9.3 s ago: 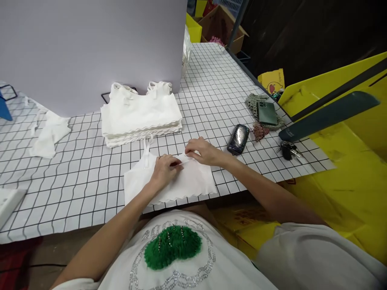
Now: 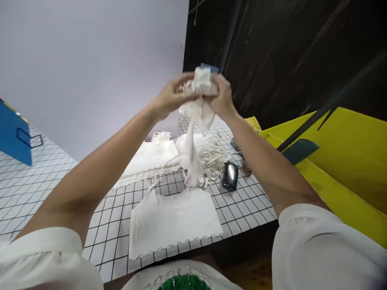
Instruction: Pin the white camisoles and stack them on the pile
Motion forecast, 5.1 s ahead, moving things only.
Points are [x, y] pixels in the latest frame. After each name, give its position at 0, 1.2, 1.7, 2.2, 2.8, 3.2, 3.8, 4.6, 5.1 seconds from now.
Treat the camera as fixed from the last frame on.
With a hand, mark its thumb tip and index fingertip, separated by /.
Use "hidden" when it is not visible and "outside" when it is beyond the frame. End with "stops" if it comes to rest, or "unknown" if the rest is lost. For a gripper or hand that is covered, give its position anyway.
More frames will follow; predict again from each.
white camisole: hidden [208, 149] [201, 133] [107, 167] [83, 232] [85, 232] [84, 195] [110, 176] [146, 132]
loose bundle of white camisoles: [199, 121] [202, 152] stops
left hand: [199, 99]/[200, 86] [151, 186]/[151, 183] [155, 177]/[156, 173] [123, 177]/[128, 180] [59, 214]/[92, 201] [59, 213]/[71, 216] [18, 177]/[24, 178] [22, 189]/[24, 189] [83, 122]/[73, 126]
right hand: [195, 111]/[195, 101] [206, 143]/[203, 147] [220, 13]/[217, 27] unknown

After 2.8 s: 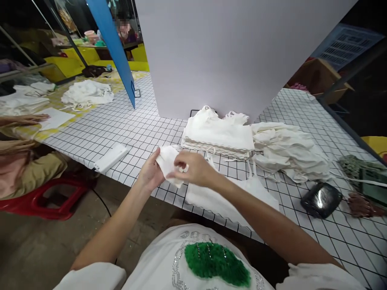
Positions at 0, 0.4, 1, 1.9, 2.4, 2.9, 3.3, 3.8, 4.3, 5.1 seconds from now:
white camisole: [170, 164] [182, 163] [218, 132] [253, 124] [277, 96] [245, 154] [240, 180] [235, 196] [234, 201] [230, 198]
left hand: [162, 144]/[176, 146] [169, 142]/[169, 149] [201, 95]/[184, 102] [193, 107]/[178, 111] [221, 68]/[205, 72] [214, 134]/[209, 130] [203, 176]/[207, 178] [195, 191]/[203, 196] [201, 156]/[200, 154] [214, 165]/[213, 166]
right hand: [171, 170]/[178, 170] [176, 142]/[178, 144] [251, 94]/[245, 104] outside [380, 83]/outside [295, 151]/[302, 148] [289, 198]/[287, 200] [291, 230]/[280, 230] [240, 170]/[238, 171] [215, 154]/[215, 155]

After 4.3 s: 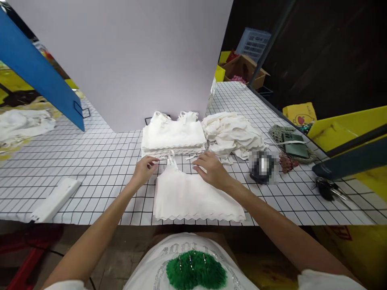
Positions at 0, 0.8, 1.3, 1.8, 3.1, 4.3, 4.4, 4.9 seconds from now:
left hand: [159, 164]/[160, 162] [171, 169]/[171, 171] [169, 166]/[168, 165] [172, 170]/[173, 172] [184, 184]/[178, 180] [184, 183]/[183, 186] stops
right hand: [194, 166]/[193, 167] [165, 160]/[169, 159] [177, 139]/[176, 138] [176, 163]/[169, 165] [189, 154]/[190, 156] [185, 178]/[187, 181] stops

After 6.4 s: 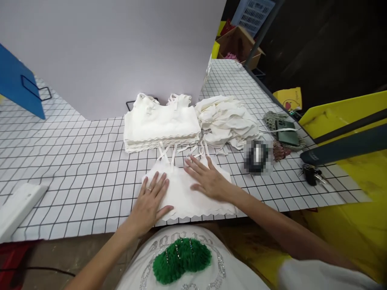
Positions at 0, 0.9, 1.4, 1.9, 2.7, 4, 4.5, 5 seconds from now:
white camisole: [186, 192] [196, 193] [199, 197] [198, 197] [193, 189] [198, 191] [201, 190] [202, 188]
left hand: [171, 202]/[173, 180] [215, 156]/[205, 158] [222, 162]/[213, 166] [222, 154]/[209, 161] [228, 180]/[235, 193] [215, 167]/[212, 167] [228, 169]/[220, 165] [221, 170]/[218, 173]
right hand: [190, 182]/[182, 166] [212, 155]/[209, 159] [218, 150]/[214, 143] [215, 164]/[206, 145] [245, 195]/[236, 204] [222, 162]/[227, 163] [225, 160]/[226, 162] [220, 172]/[217, 171]

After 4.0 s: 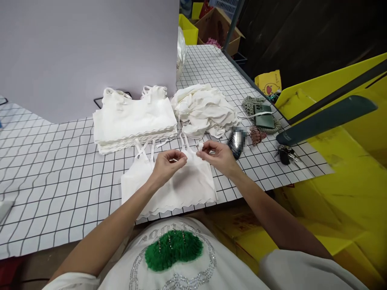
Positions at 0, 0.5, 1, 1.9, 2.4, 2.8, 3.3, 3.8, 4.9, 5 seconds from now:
left hand: [189, 159]/[187, 160] [199, 160]/[195, 157] [195, 162]/[192, 165] [186, 169]/[186, 171] [188, 169]/[186, 172] [187, 168]/[185, 173] [188, 168]/[185, 174] [187, 167]/[187, 170] [103, 229]/[94, 209] [99, 236]/[91, 215]
right hand: [194, 153]/[201, 154] [197, 151]/[201, 153] [193, 163]/[191, 163] [189, 164]/[188, 168] [187, 165]/[187, 168] [185, 166]/[186, 168] [190, 165]/[190, 173] [188, 134]/[193, 138] [203, 128]/[200, 125] [195, 120]/[197, 116]

